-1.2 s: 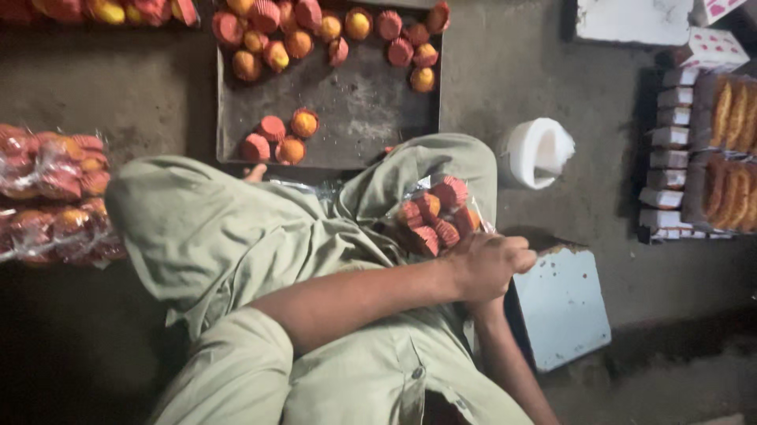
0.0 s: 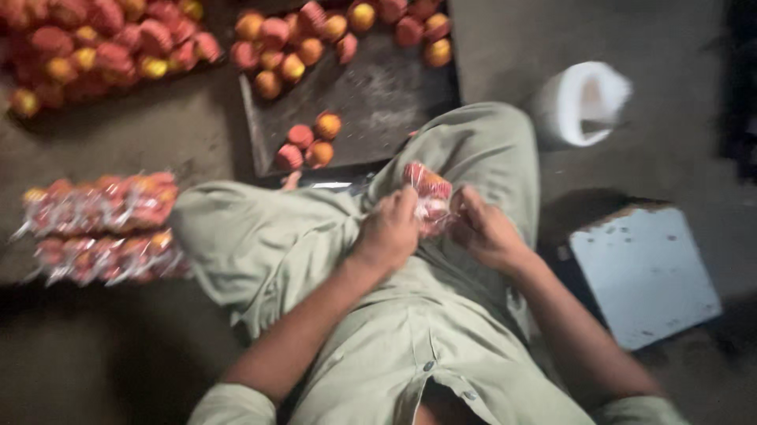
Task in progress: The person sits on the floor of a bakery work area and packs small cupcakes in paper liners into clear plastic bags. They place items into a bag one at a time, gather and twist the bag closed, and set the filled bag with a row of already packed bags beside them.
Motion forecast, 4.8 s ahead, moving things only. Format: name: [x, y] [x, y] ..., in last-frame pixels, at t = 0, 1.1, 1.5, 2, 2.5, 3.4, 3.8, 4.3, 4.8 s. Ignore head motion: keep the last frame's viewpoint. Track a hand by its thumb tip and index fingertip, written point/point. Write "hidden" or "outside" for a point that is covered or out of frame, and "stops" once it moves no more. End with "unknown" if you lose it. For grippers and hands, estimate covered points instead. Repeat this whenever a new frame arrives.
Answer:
clear bag filled with cupcakes: [428, 198] [483, 181] [482, 184] [371, 176] [160, 194] stops
clear plastic bag: hidden hidden hidden hidden hidden [370, 167] [341, 161] [408, 172] [238, 59]
left hand: [416, 213]/[411, 203] [503, 223]/[516, 165] [487, 217]/[512, 184] [345, 164]/[347, 148] [154, 195]/[139, 184] [347, 168]/[343, 159] [344, 151]/[342, 160] [405, 184]/[401, 161] [269, 91]/[201, 63]
right hand: [454, 228]/[460, 216] [525, 196]/[535, 189] [508, 237]/[493, 208] [427, 168]/[426, 138] [372, 180]/[375, 169] [402, 154]/[399, 159] [383, 161]/[393, 139] [418, 190]/[413, 179] [342, 134]/[316, 123]

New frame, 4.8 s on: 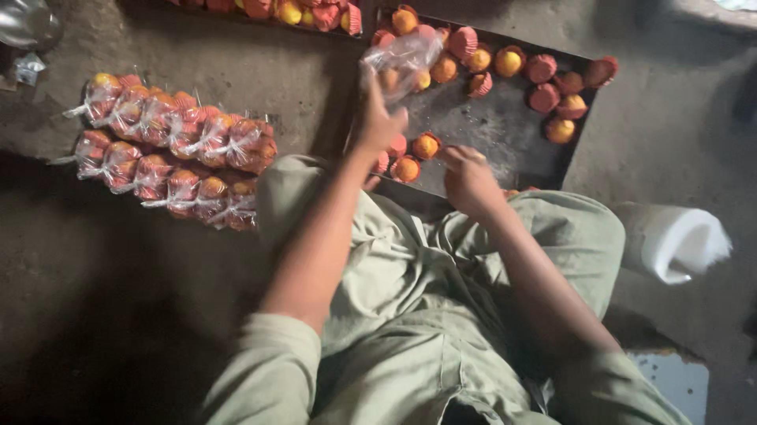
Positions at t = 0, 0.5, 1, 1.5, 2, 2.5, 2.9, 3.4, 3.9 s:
clear plastic bag: [400, 61] [395, 60] [317, 55] [347, 56] [352, 57] [351, 64] [426, 97] [460, 171] [489, 213]
yellow cupcake in red liner: [425, 146] [400, 154] [342, 116] [370, 114] [380, 117] [383, 116] [435, 148] [509, 205] hidden
cupcake in red liner: [396, 145] [396, 145] [396, 145] [409, 138] [423, 130] [440, 134] [457, 138] [537, 197] hidden
yellow cupcake in red liner: [405, 170] [405, 170] [405, 170] [405, 170] [405, 170] [404, 169] [477, 142] [551, 203] hidden
left hand: [406, 101]/[367, 50] [406, 97]/[394, 70] [326, 93]/[331, 83] [377, 97]/[370, 85] [382, 98]/[383, 86] [385, 94]/[383, 82] [433, 129]/[443, 120] [438, 170]/[424, 174] [480, 212]/[493, 200]
right hand: [451, 172]/[432, 151] [397, 170]/[409, 154] [386, 134]/[389, 98] [398, 115]/[389, 100] [432, 140]/[426, 120] [409, 179]/[399, 165] [446, 148]/[476, 125] [520, 205]/[545, 184] [475, 223]/[466, 210]

